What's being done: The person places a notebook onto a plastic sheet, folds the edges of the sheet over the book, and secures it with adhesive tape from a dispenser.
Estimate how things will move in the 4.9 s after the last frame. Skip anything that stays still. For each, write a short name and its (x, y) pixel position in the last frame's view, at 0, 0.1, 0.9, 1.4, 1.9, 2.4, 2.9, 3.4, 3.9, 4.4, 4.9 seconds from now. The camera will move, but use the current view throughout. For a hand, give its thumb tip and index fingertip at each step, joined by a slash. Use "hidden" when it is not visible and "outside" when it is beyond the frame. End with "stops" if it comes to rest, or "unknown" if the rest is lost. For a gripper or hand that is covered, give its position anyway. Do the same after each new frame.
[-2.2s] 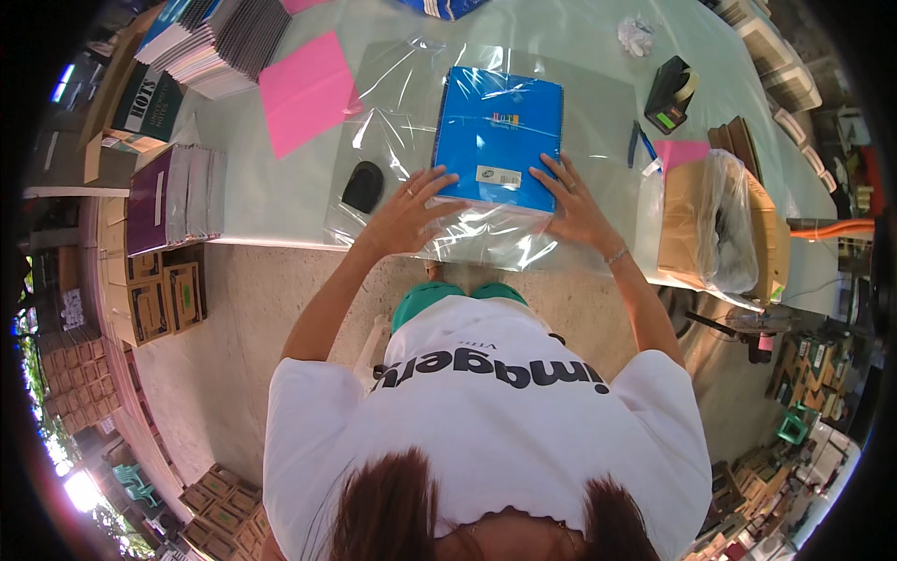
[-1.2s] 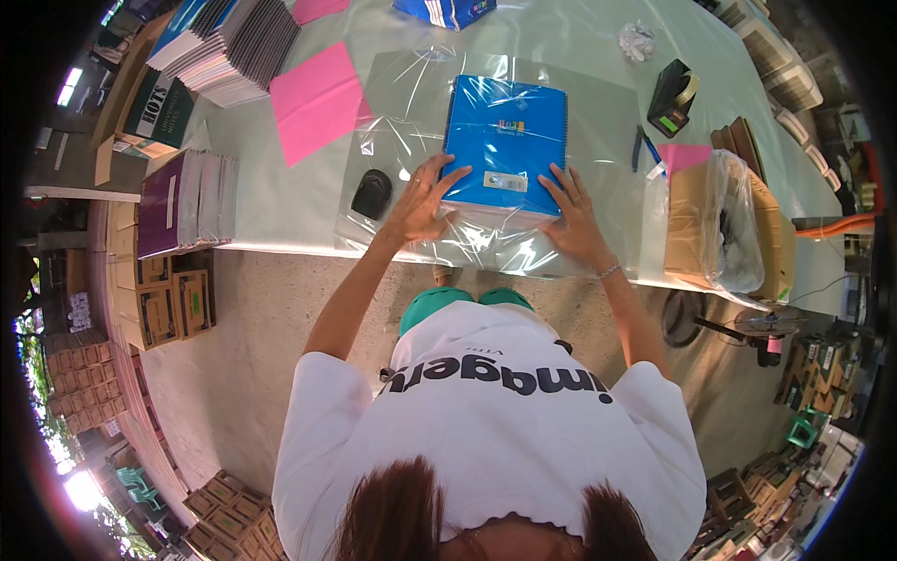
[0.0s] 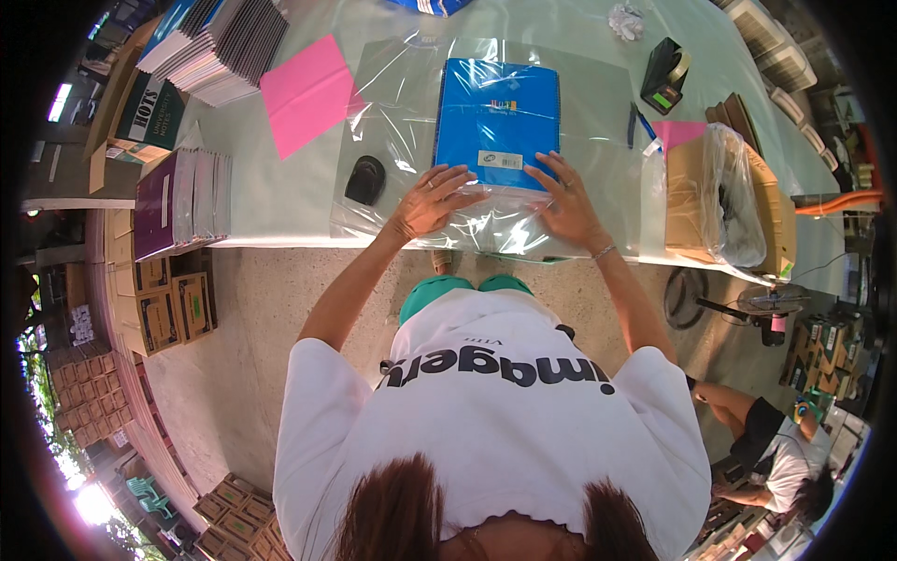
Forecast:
left hand: (454, 206)/(479, 192) (454, 210)/(479, 196) (460, 192)/(478, 166) (454, 199)/(474, 184) (457, 205)/(482, 187) (464, 206)/(481, 190) (461, 219)/(481, 190) (472, 217)/(479, 190) (469, 200)/(470, 191) (465, 199)/(458, 186) (486, 192)/(489, 177)
right hand: (535, 204)/(528, 169) (536, 204)/(529, 171) (532, 197)/(521, 169) (536, 199)/(522, 172) (527, 211)/(516, 190) (526, 214)/(515, 198) (512, 231)/(508, 203) (511, 223)/(508, 207) (495, 201)/(498, 197) (496, 188)/(496, 183) (506, 190)/(508, 165)

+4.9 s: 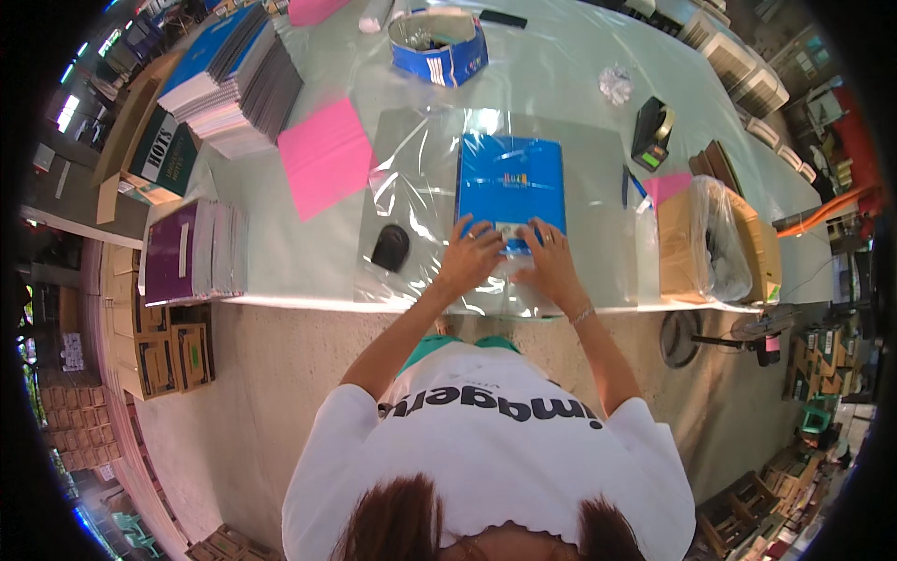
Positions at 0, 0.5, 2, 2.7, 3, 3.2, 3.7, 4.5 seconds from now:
left hand: (501, 258)/(504, 244) (503, 262)/(504, 260) (500, 246)/(498, 250) (511, 243)/(505, 248) (510, 245)/(493, 249) (508, 240)/(485, 215) (509, 241)/(471, 199) (515, 273)/(519, 247)
right hand: (520, 256)/(522, 234) (533, 260)/(536, 255) (652, 139)/(654, 145) (655, 172)/(654, 178) (595, 187)/(598, 188) (541, 224)/(543, 217) (518, 238)/(522, 231) (516, 240)/(526, 232)

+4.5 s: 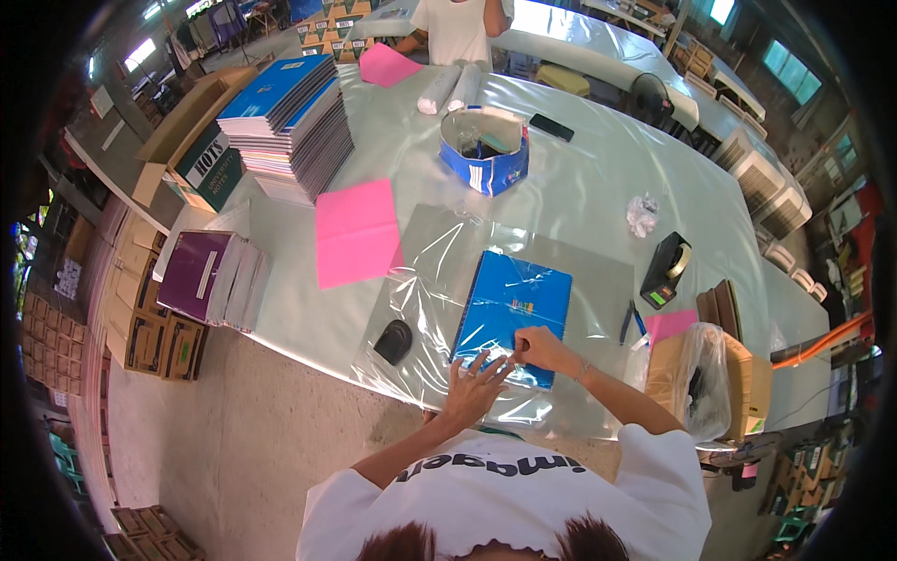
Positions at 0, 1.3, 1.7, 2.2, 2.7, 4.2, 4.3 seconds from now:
blue and purple notebook bundle in clear plastic: (513, 317) (524, 313) (524, 317) (513, 320) (514, 318) (184, 263) (183, 264)
left hand: (503, 389)/(512, 367) (479, 378)/(506, 359) (488, 385)/(504, 359) (473, 393)/(473, 388) (493, 375)/(501, 370) (127, 286)/(146, 265) (127, 285)/(148, 265)
right hand: (512, 359)/(523, 353) (535, 351)/(540, 351) (570, 342)/(588, 333) (536, 250)/(531, 260) (527, 261)/(521, 260) (234, 264)/(203, 273) (234, 264)/(202, 273)

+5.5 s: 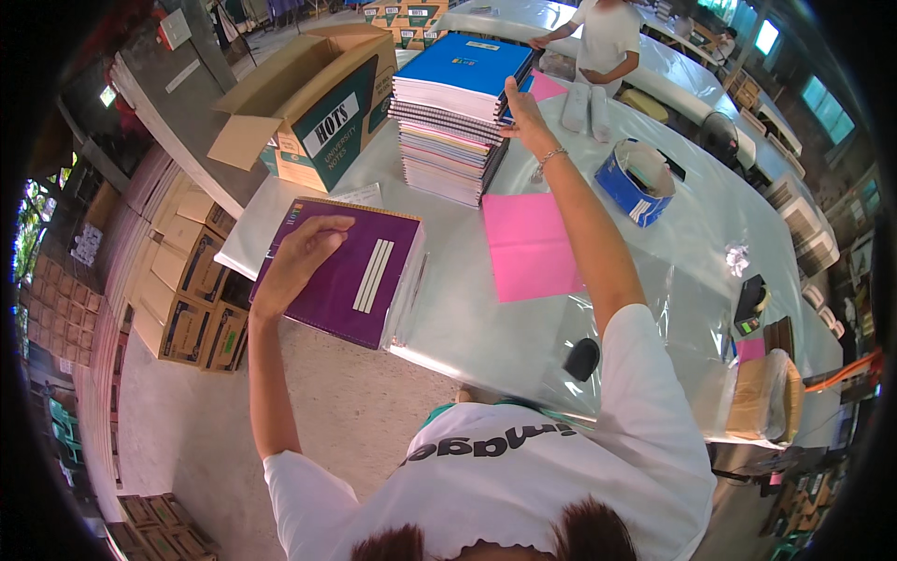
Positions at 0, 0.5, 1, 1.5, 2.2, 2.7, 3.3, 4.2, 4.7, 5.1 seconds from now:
bundle of blue spiral notebooks: (464, 72) (464, 68) (464, 93) (467, 93) (532, 165) (679, 332) (678, 366) (684, 357) (672, 331) (655, 335)
left hand: (344, 235)/(351, 224) (299, 268)/(312, 258) (293, 255)/(309, 244) (287, 276)/(304, 260) (452, 223)/(496, 220) (657, 330)/(637, 310) (662, 383)/(647, 340) (656, 376)/(645, 332) (666, 323)/(638, 313) (643, 324)/(620, 323)
right hand: (507, 75)/(511, 94) (487, 79)/(514, 91) (505, 105)/(508, 117) (508, 88)/(515, 100) (593, 173)/(579, 169) (712, 356)/(712, 334) (680, 394)/(684, 376) (685, 387)/(692, 369) (701, 345)/(688, 337) (686, 345)/(675, 344)

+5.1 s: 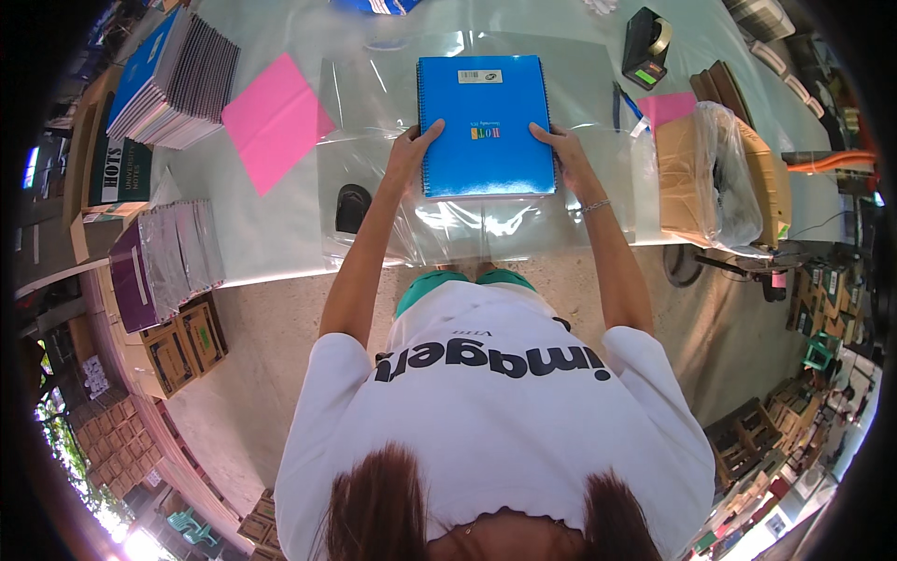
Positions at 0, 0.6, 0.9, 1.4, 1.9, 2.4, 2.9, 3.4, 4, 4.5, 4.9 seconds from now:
clear plastic sheet: (479, 194) (479, 194) (479, 194) (479, 194) (466, 188) (441, 175) (453, 156) (479, 155) (485, 152) (484, 145) (478, 134)
left hand: (441, 123)/(432, 131) (433, 130)/(416, 136) (437, 129)/(421, 135) (337, 166)/(319, 155) (375, 210)/(330, 188) (356, 197)/(320, 187) (373, 155)/(372, 153) (336, 185)/(331, 184) (363, 100)/(360, 100) (366, 87)/(362, 105) (395, 73)/(391, 96)
right hand: (530, 125)/(532, 126) (527, 132)/(533, 128) (528, 134)/(533, 128) (513, 124)/(532, 107) (359, 162)/(357, 137) (391, 139)/(394, 139) (531, 115)/(533, 105) (593, 189)/(614, 177) (616, 123)/(634, 106) (596, 104)/(599, 94) (557, 95)/(558, 106)

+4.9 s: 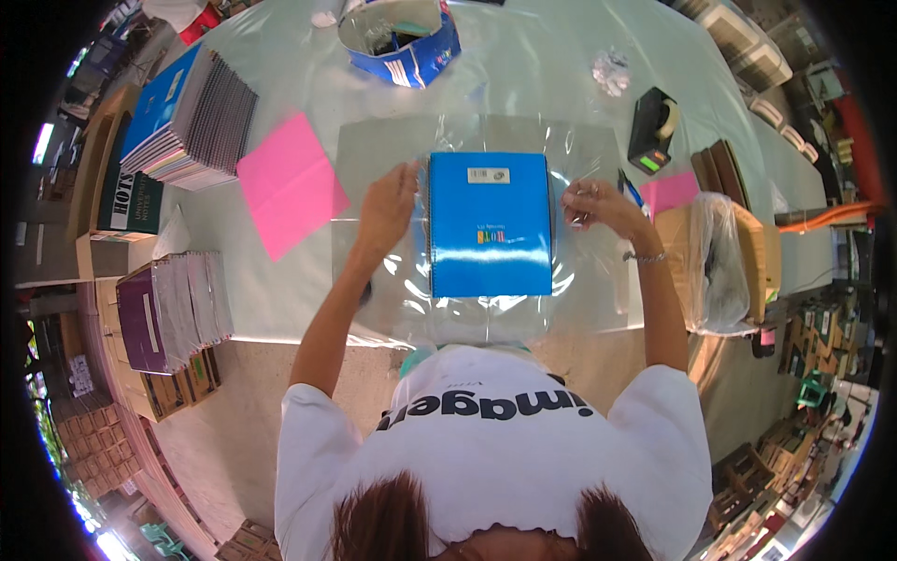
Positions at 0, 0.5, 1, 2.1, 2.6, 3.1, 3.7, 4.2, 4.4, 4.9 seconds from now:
left hand: (416, 166)/(410, 185) (481, 186)/(478, 201) (494, 195)/(489, 204) (489, 249)/(485, 175) (510, 256)/(503, 174) (509, 253)/(501, 172) (506, 251)/(498, 170) (473, 214)/(470, 186) (474, 220)/(469, 193) (467, 230)/(459, 193)
right hand: (567, 196)/(567, 205) (520, 198)/(520, 210) (507, 205)/(507, 216) (512, 193)/(512, 205) (509, 197)/(509, 206) (504, 199)/(504, 209) (515, 235)/(500, 204) (481, 237)/(481, 185) (478, 237)/(480, 185) (495, 211)/(501, 171)

